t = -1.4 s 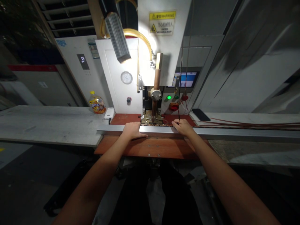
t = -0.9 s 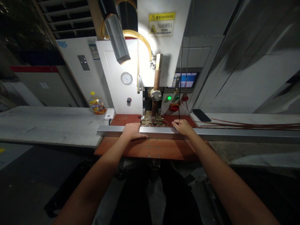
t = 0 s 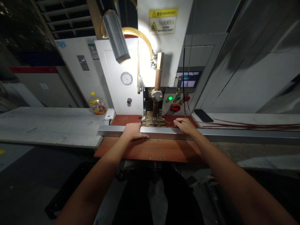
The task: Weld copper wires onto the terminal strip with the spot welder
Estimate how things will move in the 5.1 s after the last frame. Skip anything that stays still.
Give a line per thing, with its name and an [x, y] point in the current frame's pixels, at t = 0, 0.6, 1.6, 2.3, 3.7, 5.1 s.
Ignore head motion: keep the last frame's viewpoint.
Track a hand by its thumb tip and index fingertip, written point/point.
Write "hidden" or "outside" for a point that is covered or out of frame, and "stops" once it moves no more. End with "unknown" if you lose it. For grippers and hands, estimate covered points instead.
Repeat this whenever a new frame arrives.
thin dark wire: [184, 86] [184, 86] [181, 88] [180, 88] [179, 89] [178, 89]
left hand: [149, 137]/[140, 129] [149, 137]/[140, 129] [145, 137]/[139, 126] [145, 136]/[134, 130] [144, 139]/[135, 131] [146, 139]/[136, 132]
right hand: [174, 121]/[176, 127] [163, 121]/[165, 127] [163, 122]/[162, 127] [164, 122]/[162, 126] [164, 122]/[163, 127] [168, 123]/[169, 129]

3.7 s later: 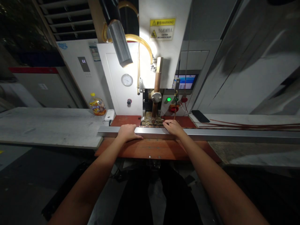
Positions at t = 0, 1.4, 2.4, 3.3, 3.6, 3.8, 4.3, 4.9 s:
left hand: [143, 139]/[134, 131] [145, 139]/[136, 132] [148, 139]/[139, 132] stops
right hand: [163, 123]/[162, 127] [167, 123]/[167, 129] [170, 123]/[172, 129] [169, 123]/[171, 128] [169, 122]/[170, 128] [169, 122]/[170, 128] stops

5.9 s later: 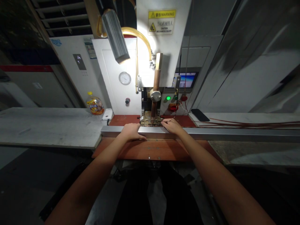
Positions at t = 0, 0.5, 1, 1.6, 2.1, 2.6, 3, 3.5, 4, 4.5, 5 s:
long aluminium channel with terminal strip: [201, 133] [201, 133] [201, 132] [201, 133] [203, 133] [202, 134] [204, 135] [204, 134] [204, 135] [205, 135] [207, 135]
left hand: [146, 140]/[140, 129] [143, 137]/[134, 130] [143, 138]/[134, 130] [144, 137]/[134, 130] [143, 138]/[134, 131] [143, 139]/[134, 132] [143, 139]/[133, 133] [143, 139]/[134, 133] [143, 139]/[134, 133] [147, 139]/[138, 132] [148, 139]/[139, 131]
right hand: [162, 122]/[161, 127] [162, 122]/[160, 126] [162, 122]/[160, 126] [162, 122]/[160, 126] [162, 122]/[161, 126] [163, 121]/[163, 126] [164, 122]/[164, 127] [165, 122]/[165, 128] [166, 122]/[166, 127] [169, 122]/[170, 128] [171, 122]/[172, 127]

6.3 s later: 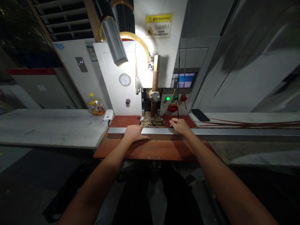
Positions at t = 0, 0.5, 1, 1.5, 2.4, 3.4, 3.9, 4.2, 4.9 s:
right hand: [170, 121]/[170, 127] [170, 120]/[170, 126] [166, 120]/[168, 126] [161, 122]/[162, 127] [161, 122]/[160, 126] [161, 123]/[159, 126] [161, 123]/[161, 127] [161, 122]/[161, 126] [165, 118]/[164, 124]

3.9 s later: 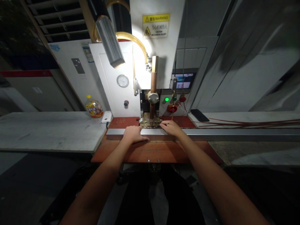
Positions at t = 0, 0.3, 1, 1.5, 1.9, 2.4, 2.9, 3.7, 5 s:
long aluminium channel with terminal strip: [203, 134] [204, 134] [205, 134] [206, 134] [207, 134] [207, 134] [209, 134] [211, 135] [212, 143]
thin dark wire: [174, 92] [175, 91] [178, 89] [179, 89] [174, 92] [170, 105] [166, 105] hidden hidden
left hand: [150, 140]/[140, 133] [150, 140]/[140, 133] [150, 140]/[141, 132] [150, 140]/[140, 132] [150, 140]/[140, 132] [150, 140]/[140, 132] [150, 140]/[140, 132] [150, 141]/[140, 133] [149, 149]/[139, 144]
right hand: [160, 124]/[160, 129] [161, 123]/[161, 128] [165, 119]/[164, 125] [168, 117]/[168, 119] [168, 118]/[168, 120] [167, 121]/[168, 123] [163, 123]/[165, 126] [161, 140]/[167, 131] [164, 147]/[167, 134]

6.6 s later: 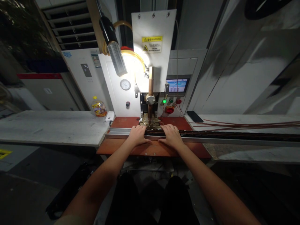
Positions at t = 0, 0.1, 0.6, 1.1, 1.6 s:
left hand: [152, 142]/[146, 131] [153, 143]/[147, 130] [153, 142]/[147, 132] [149, 136]/[144, 126] [148, 139]/[143, 128]
right hand: [159, 138]/[160, 127] [160, 137]/[163, 127] [162, 137]/[164, 131] [170, 131]/[168, 134] [193, 128]/[192, 128]

